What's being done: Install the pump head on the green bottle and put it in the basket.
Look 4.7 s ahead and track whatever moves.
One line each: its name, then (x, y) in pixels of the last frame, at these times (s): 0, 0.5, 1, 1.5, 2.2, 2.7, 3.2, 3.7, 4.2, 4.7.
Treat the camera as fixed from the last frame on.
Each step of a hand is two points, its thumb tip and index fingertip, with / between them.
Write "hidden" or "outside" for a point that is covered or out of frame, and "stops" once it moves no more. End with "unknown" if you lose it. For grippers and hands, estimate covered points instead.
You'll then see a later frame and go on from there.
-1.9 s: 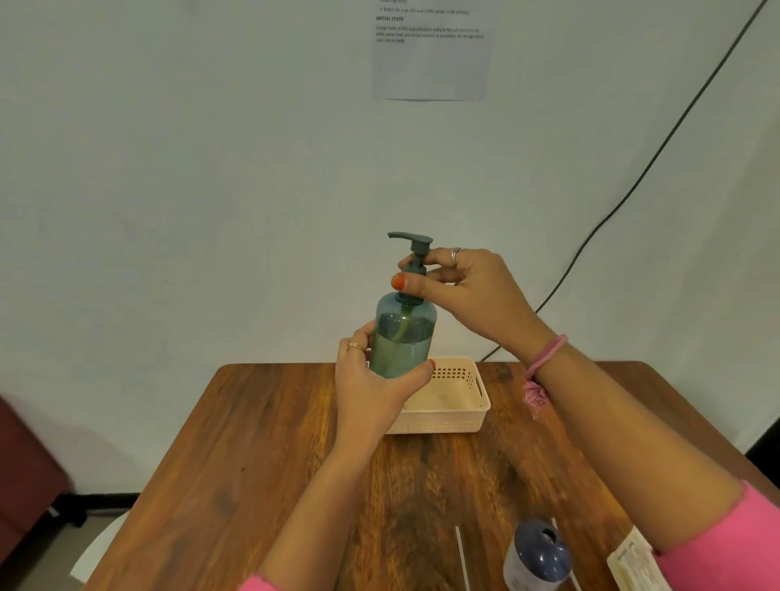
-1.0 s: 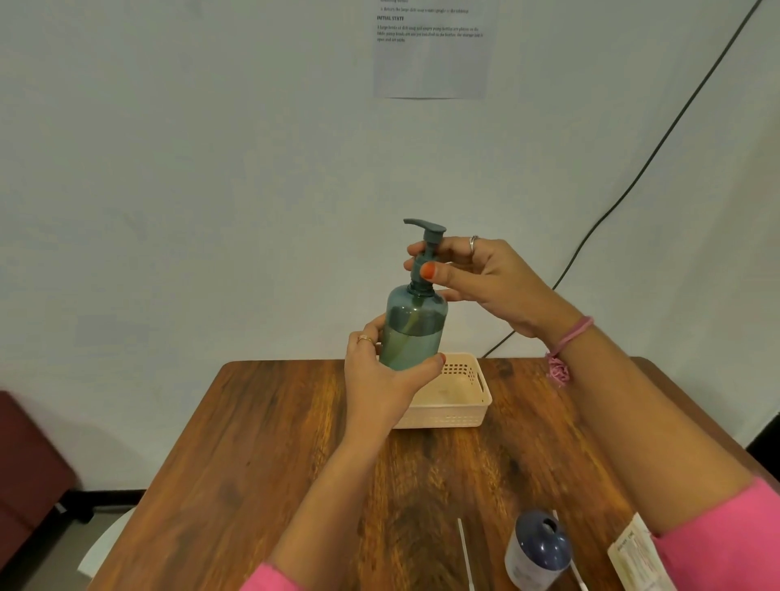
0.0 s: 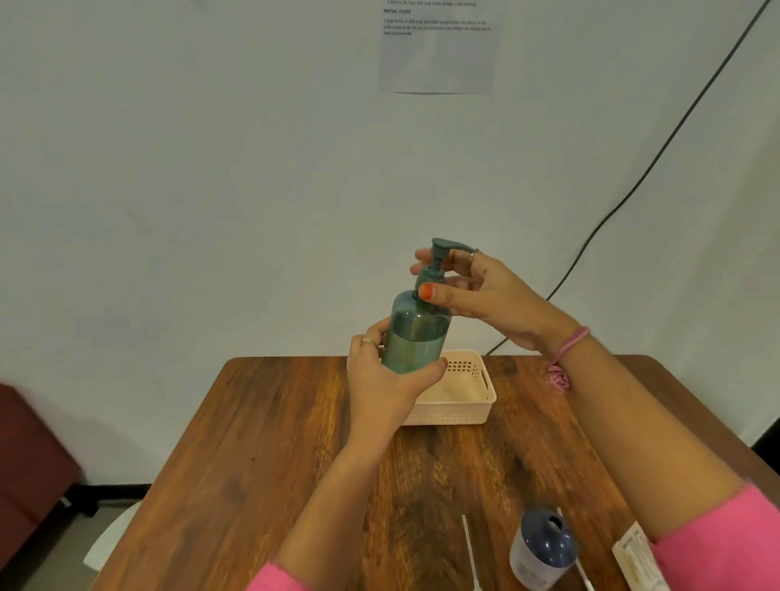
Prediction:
green translucent bottle: (416, 334) (412, 338) (407, 339) (405, 342) (402, 342) (406, 346) (405, 360) (409, 402) (411, 410) (406, 366)
dark green pump head: (435, 263) (428, 271) (426, 273) (424, 279) (416, 280) (417, 285) (414, 299) (416, 352) (423, 362) (413, 333)
left hand: (446, 358)/(399, 316) (442, 362)/(392, 321) (437, 362)/(386, 324) (435, 367)/(385, 329) (434, 366)/(386, 330) (439, 372)/(395, 339) (434, 378)/(389, 343) (434, 430)/(396, 389) (431, 427)/(398, 395) (422, 379)/(396, 355)
right hand: (422, 291)/(415, 259) (411, 298)/(406, 274) (402, 297)/(399, 280) (392, 305)/(404, 274) (388, 302)/(401, 292) (401, 305)/(397, 296) (394, 321)/(401, 308) (428, 392)/(433, 360) (411, 391)/(420, 365) (402, 346)/(403, 332)

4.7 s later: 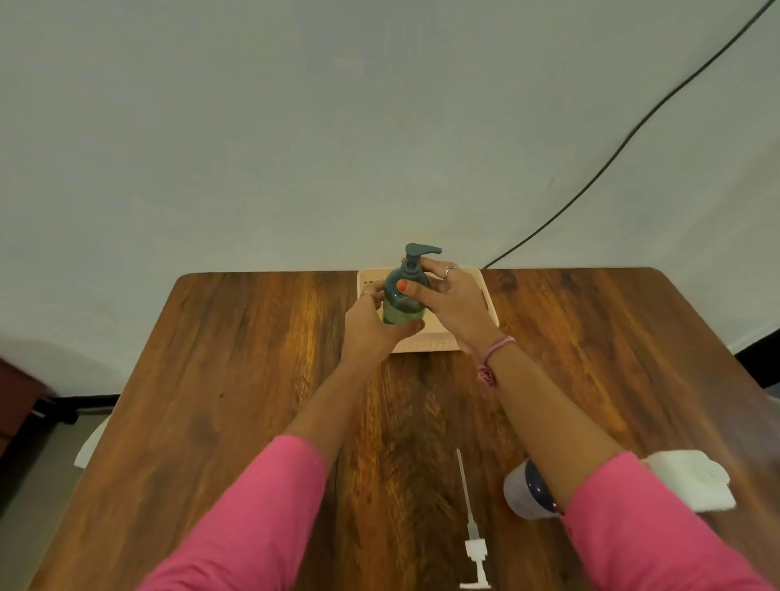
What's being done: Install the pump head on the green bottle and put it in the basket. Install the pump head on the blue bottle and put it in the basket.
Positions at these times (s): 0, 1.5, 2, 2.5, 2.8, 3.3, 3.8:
dark green pump head: (413, 258) (399, 278) stops
blue bottle with flower pattern: (529, 491) (529, 491) (529, 491) (529, 491) (529, 491) (547, 470) (565, 406)
white pump head with straight tube: (475, 547) (475, 547) (475, 547) (498, 531) (584, 415) (667, 338) (734, 278)
left hand: (424, 318)/(390, 285) (397, 354)/(385, 328) (429, 445)/(426, 422) (447, 474)/(437, 435) (558, 547)/(489, 457) (589, 513)/(545, 459) (621, 446)/(567, 395)
right hand: (401, 279)/(403, 260) (437, 371)/(431, 348) (495, 528)/(452, 520) (512, 534)/(489, 531) (589, 435)/(583, 399) (660, 356)/(653, 325) (732, 302)/(714, 255)

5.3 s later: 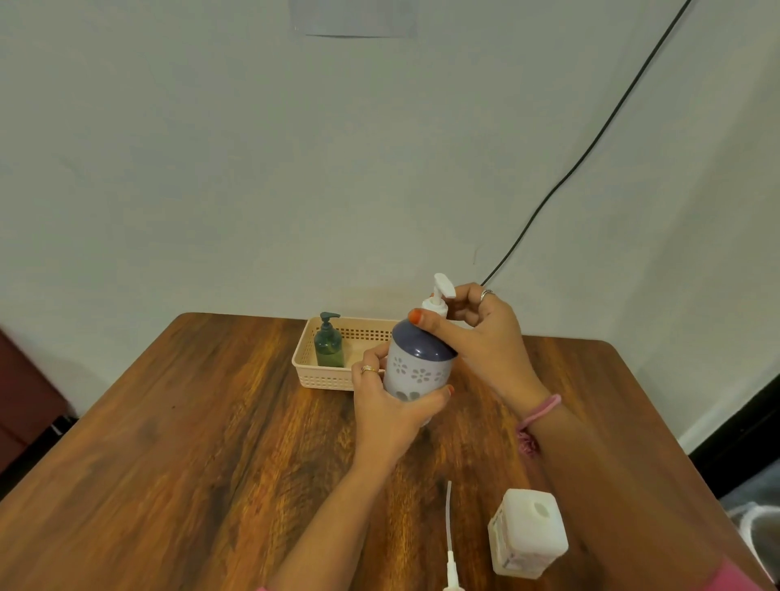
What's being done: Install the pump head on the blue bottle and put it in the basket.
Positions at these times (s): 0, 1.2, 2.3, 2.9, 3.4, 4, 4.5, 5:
blue bottle with flower pattern: (419, 358) (418, 354) (420, 349) (418, 347) (414, 348) (389, 336) (377, 334) (373, 330)
white pump head with straight tube: (436, 302) (429, 297) (434, 282) (433, 286) (428, 287) (402, 276) (394, 273) (384, 275)
left hand: (450, 391)/(397, 346) (455, 390)/(397, 341) (454, 386)/(401, 335) (452, 382)/(398, 335) (447, 385)/(389, 340) (418, 370)/(367, 326) (404, 365)/(354, 323) (399, 364)/(349, 321)
right hand: (414, 316)/(431, 301) (437, 308)/(421, 284) (439, 296)/(420, 268) (429, 312)/(421, 267) (403, 310)/(420, 285) (385, 296)/(381, 265) (354, 291)/(376, 273) (348, 298)/(352, 268)

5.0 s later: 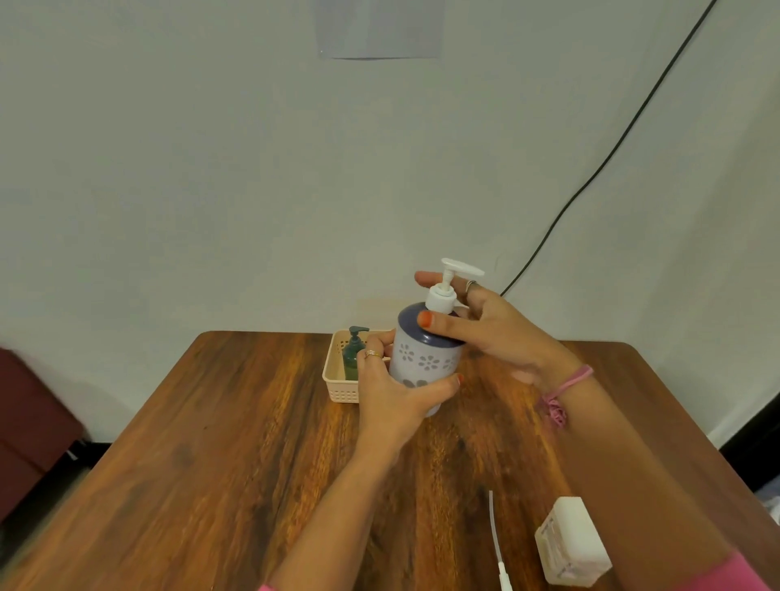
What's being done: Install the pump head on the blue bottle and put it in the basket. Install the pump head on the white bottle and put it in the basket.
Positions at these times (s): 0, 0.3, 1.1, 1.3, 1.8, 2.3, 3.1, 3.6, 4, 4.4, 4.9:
blue bottle with flower pattern: (428, 346) (430, 351) (424, 350) (425, 352) (421, 347) (416, 333) (408, 349) (409, 356) stops
white pump head with straight tube: (442, 292) (447, 293) (434, 294) (434, 293) (429, 288) (428, 293) (411, 332) stops
white pump head with curved tube: (506, 582) (506, 582) (506, 582) (506, 582) (506, 582) (506, 582) (506, 582) (506, 582) (506, 582) (506, 582) outside
left hand: (461, 378)/(404, 338) (462, 381)/(407, 339) (451, 404)/(423, 353) (448, 398)/(420, 353) (451, 380)/(409, 339) (436, 363)/(401, 321) (373, 392)/(372, 380) (379, 397)/(377, 385) (397, 418)/(397, 403) (445, 471)/(447, 453) (478, 486)/(478, 465)
right hand: (418, 318)/(412, 287) (413, 306)/(418, 290) (426, 308)/(410, 294) (424, 306)/(412, 293) (416, 300)/(417, 283) (397, 345)/(430, 298) (398, 361)/(414, 332) (403, 372)/(417, 341) (448, 410)/(447, 387) (518, 542)/(490, 530) outside

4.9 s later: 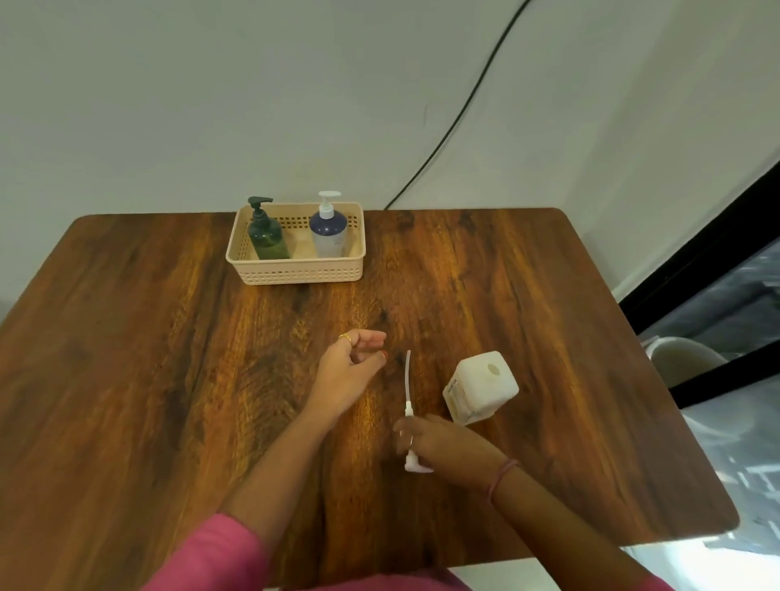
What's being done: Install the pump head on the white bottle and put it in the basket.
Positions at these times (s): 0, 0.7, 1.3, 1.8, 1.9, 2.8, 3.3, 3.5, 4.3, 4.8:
white rectangular bottle with label: (479, 388) (479, 385) (378, 337) (317, 298) (306, 291) (232, 239) (231, 223) (229, 218) (233, 220) (242, 217)
white pump head with curved tube: (412, 444) (504, 272) (472, 191) (344, 156) (321, 154) (215, 121) (203, 73) (211, 85) (218, 96) (226, 91)
left hand: (382, 352)/(384, 333) (502, 407)/(472, 351) (399, 350)/(370, 302) (329, 301)/(298, 245) (314, 289)/(284, 232) (225, 228)/(201, 158) (212, 207)/(200, 138) (216, 204)/(198, 136) (223, 203)/(199, 135) (224, 198)/(208, 134)
right hand: (419, 454)/(398, 443) (500, 284)/(499, 258) (475, 199)/(466, 169) (326, 161)/(318, 125) (301, 159)/(292, 124) (168, 126)/(165, 96) (141, 62)/(157, 44) (157, 82)/(171, 56) (181, 117)/(174, 68) (191, 105)/(177, 60)

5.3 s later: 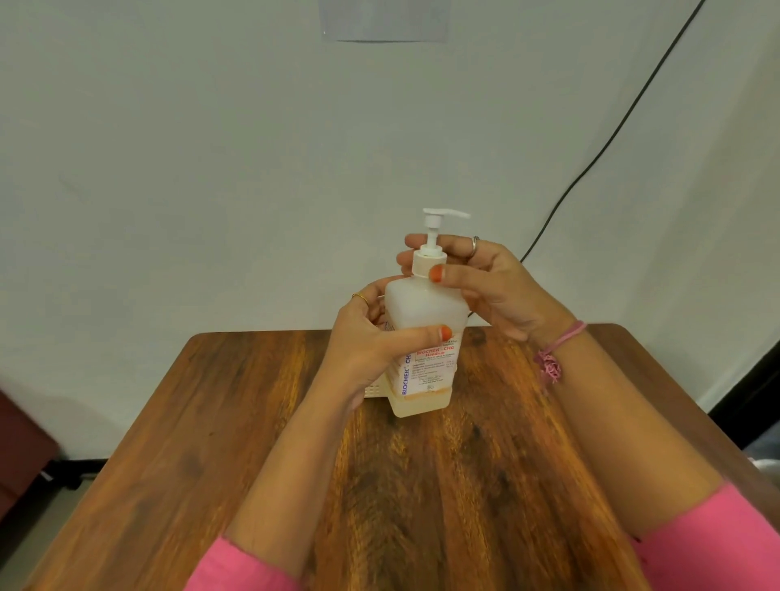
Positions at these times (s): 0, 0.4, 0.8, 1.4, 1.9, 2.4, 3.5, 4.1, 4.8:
left hand: (447, 336)/(411, 286) (445, 339)/(412, 288) (443, 340)/(411, 289) (439, 338)/(405, 290) (429, 337)/(400, 289) (430, 342)/(401, 292) (438, 343)/(409, 291) (448, 343)/(418, 292) (451, 341)/(418, 289)
right hand: (429, 272)/(410, 241) (423, 287)/(403, 248) (427, 275)/(410, 242) (419, 273)/(400, 245) (411, 274)/(395, 250) (416, 274)/(402, 254) (414, 282)/(417, 252) (421, 287)/(424, 260) (447, 262)/(427, 232)

